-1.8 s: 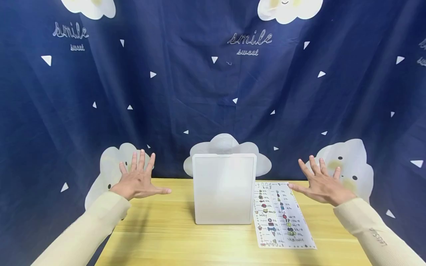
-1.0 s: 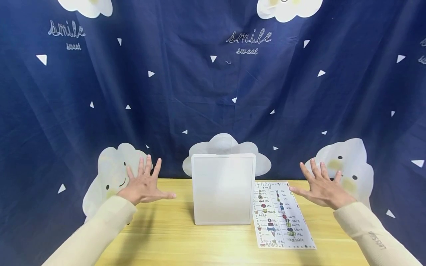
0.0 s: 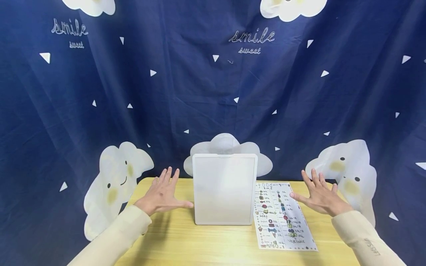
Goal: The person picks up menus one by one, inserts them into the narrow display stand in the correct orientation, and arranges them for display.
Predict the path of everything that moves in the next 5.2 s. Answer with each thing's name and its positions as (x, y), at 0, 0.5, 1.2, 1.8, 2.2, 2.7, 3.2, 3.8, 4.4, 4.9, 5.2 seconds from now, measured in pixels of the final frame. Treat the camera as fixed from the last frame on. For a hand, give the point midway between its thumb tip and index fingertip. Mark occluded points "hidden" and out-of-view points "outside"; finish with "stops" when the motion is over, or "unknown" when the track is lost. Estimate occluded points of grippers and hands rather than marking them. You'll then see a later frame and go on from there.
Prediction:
left hand: (183, 186) (190, 190) (201, 195) (211, 201) (218, 206) (226, 210) (234, 213) (243, 220) (249, 225) (252, 229) (253, 232)
right hand: (298, 183) (300, 184) (302, 188) (299, 191) (297, 192) (297, 194) (298, 195) (298, 197) (298, 201) (299, 205) (299, 209)

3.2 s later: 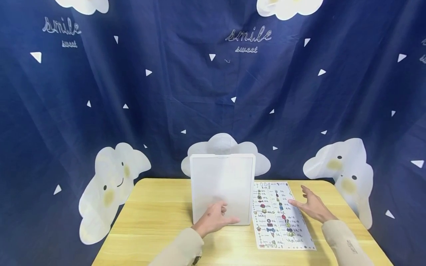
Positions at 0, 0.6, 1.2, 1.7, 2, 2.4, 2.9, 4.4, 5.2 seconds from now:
hand-drawn paper food menu: (279, 213) (279, 213) (279, 213) (279, 213) (279, 213) (279, 213) (278, 213) (270, 212) (265, 208)
left hand: (232, 214) (242, 221) (247, 225) (251, 230) (252, 232) (254, 231) (255, 230) (257, 226) (261, 225)
right hand: (296, 194) (296, 196) (296, 201) (297, 204) (297, 208) (297, 210) (296, 210) (287, 213) (282, 212)

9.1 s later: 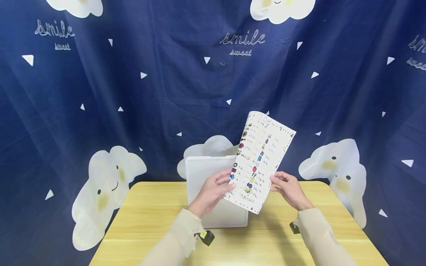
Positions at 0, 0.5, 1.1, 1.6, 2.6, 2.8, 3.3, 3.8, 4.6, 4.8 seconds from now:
hand-drawn paper food menu: (257, 161) (251, 149) (245, 136) (241, 127) (235, 113) (235, 112) stops
left hand: (233, 180) (224, 169) (216, 159) (202, 149) (190, 135) stops
right hand: (271, 179) (264, 167) (259, 154) (260, 147) (256, 133) stops

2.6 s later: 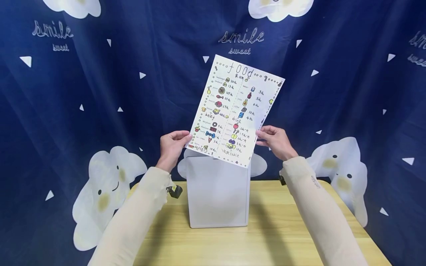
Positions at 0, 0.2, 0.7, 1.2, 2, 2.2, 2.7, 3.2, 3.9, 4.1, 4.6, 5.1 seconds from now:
left hand: (189, 134) (189, 134) (189, 133) (189, 134) (190, 133) (189, 133) (189, 134) (189, 133) (191, 141) stops

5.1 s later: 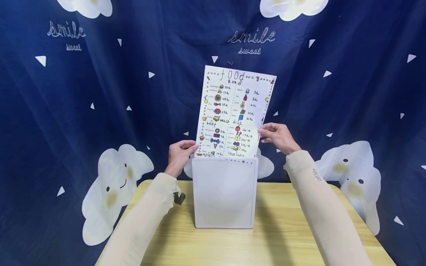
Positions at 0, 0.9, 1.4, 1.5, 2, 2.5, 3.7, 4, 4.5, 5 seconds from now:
left hand: (195, 144) (195, 149) (195, 147) (195, 147) (195, 146) (196, 143) (195, 118) (195, 106) (196, 85) (197, 75)
right hand: (259, 131) (257, 130) (257, 130) (257, 130) (256, 129) (256, 130) (257, 116) (260, 106) (264, 91) (266, 83)

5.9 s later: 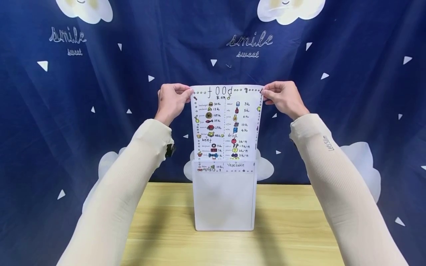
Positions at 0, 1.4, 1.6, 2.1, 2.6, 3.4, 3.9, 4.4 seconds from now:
hand-drawn paper food menu: (225, 130) (225, 136) (225, 137) (225, 137) (225, 137) (225, 140) stops
left hand: (190, 89) (190, 97) (189, 97) (191, 97) (193, 94) (192, 97) stops
right hand: (262, 92) (260, 98) (260, 99) (259, 98) (259, 96) (259, 99) stops

